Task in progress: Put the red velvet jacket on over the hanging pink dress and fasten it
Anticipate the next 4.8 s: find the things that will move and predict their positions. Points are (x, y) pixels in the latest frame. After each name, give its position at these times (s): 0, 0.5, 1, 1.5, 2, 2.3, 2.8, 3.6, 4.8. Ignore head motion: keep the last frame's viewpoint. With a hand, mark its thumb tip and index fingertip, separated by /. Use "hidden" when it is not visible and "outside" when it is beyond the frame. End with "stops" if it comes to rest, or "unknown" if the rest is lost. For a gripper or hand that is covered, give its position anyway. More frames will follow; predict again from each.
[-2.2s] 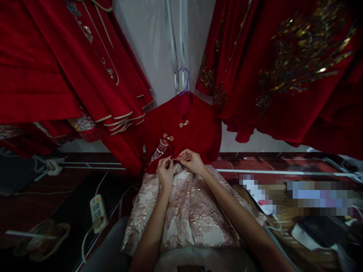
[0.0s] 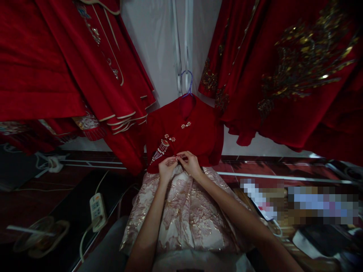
red velvet jacket: (185, 136) (185, 136) (185, 136) (185, 136) (185, 136) (186, 135) (187, 135) (193, 136) (188, 111)
left hand: (177, 161)/(176, 158) (177, 161)/(176, 158) (177, 160)/(175, 158) (177, 160)/(174, 160) (177, 154)/(174, 152) (173, 137)/(174, 137) (171, 138)/(172, 138) (190, 127)/(189, 125) (155, 117)/(156, 109)
right hand: (179, 158)/(177, 155) (179, 158)/(178, 155) (188, 152)/(187, 150) (179, 161)/(180, 158) (182, 160)/(183, 158) (190, 158)/(188, 156) (188, 159)/(186, 157) (198, 161)/(196, 160) (200, 122)/(212, 114)

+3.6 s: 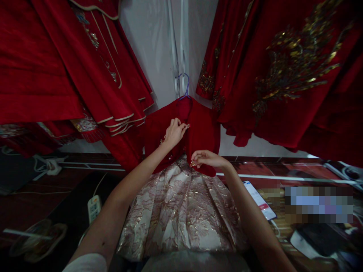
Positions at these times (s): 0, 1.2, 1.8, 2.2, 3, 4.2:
red velvet jacket: (189, 138) (184, 113) (185, 112) (190, 124) (149, 149) (149, 149)
pink brocade dress: (184, 204) (184, 204) (184, 204) (184, 204) (182, 185) (183, 191)
left hand: (187, 129)/(186, 127) (152, 119)/(154, 111) (147, 117)/(149, 116) (153, 135)/(153, 134) (152, 116)/(152, 120) (189, 134)/(186, 135)
right hand: (194, 162)/(193, 161) (197, 124)/(209, 116) (209, 109)/(212, 111) (211, 111)/(216, 117) (227, 116)/(227, 117) (233, 122)/(232, 126)

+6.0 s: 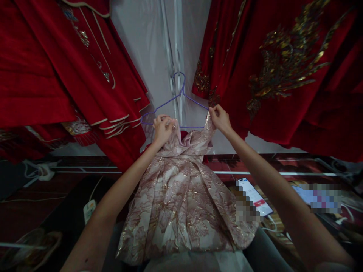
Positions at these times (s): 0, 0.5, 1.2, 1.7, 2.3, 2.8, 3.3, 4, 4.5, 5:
red velvet jacket: (184, 135) (184, 135) (184, 135) (143, 161) (144, 160) (149, 153) (155, 143) (152, 137) (153, 137) (176, 120)
left hand: (173, 121)/(173, 123) (141, 127)/(143, 128) (156, 114)/(158, 114) (158, 148)/(159, 143) (147, 153)/(147, 150) unknown
right hand: (210, 108)/(212, 114) (210, 107)/(214, 112) (207, 103)/(207, 106) (206, 104)/(207, 107) (205, 105)/(207, 108) (206, 104)/(207, 107) (206, 105)/(206, 107) (190, 111)/(192, 113) (185, 125)/(185, 123) unknown

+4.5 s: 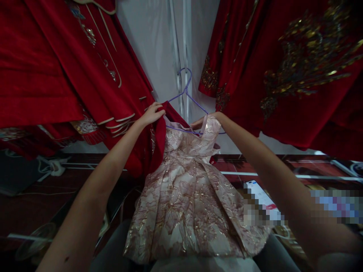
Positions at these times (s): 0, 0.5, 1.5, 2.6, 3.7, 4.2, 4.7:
red velvet jacket: (159, 136) (182, 119) (188, 116) (186, 139) (187, 140) (187, 138) (188, 135)
left hand: (164, 111)/(165, 110) (166, 115)/(165, 110) (171, 119)/(170, 115) (182, 132)/(177, 127) (186, 133)/(186, 133) (184, 132)/(189, 132) (192, 143)/(193, 141)

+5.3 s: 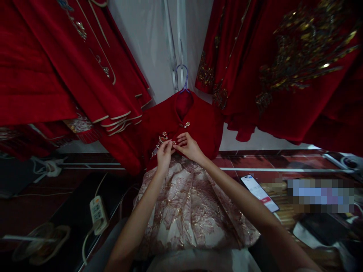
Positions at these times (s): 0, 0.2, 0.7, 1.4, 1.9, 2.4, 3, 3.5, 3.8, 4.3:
left hand: (172, 143)/(172, 141) (170, 141)/(170, 140) (169, 138)/(164, 137) (169, 138)/(168, 135) (169, 139)/(167, 136) (168, 157)/(163, 151) (168, 158)/(164, 152) (166, 158)/(165, 155) (160, 153)/(157, 152) (174, 160)/(171, 158)
right hand: (174, 146)/(178, 139) (174, 145)/(177, 138) (176, 140)/(175, 136) (172, 137)/(170, 135) (172, 135)/(170, 134) (184, 151)/(186, 147) (182, 159)/(183, 156) (183, 160)/(185, 157) (188, 155)/(189, 153) (184, 154)/(184, 154)

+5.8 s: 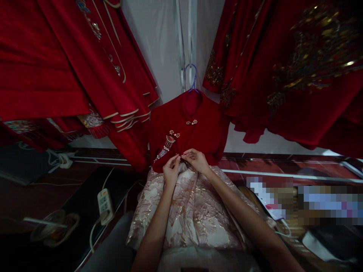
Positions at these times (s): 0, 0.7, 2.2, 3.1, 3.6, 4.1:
left hand: (179, 159)/(179, 155) (181, 161)/(180, 157) (181, 160)/(180, 159) (177, 136)/(177, 136) (178, 136)/(177, 135) (182, 133)/(183, 135)
right hand: (183, 157)/(184, 155) (183, 156)/(183, 155) (184, 161)/(185, 157) (192, 159)/(190, 156) stops

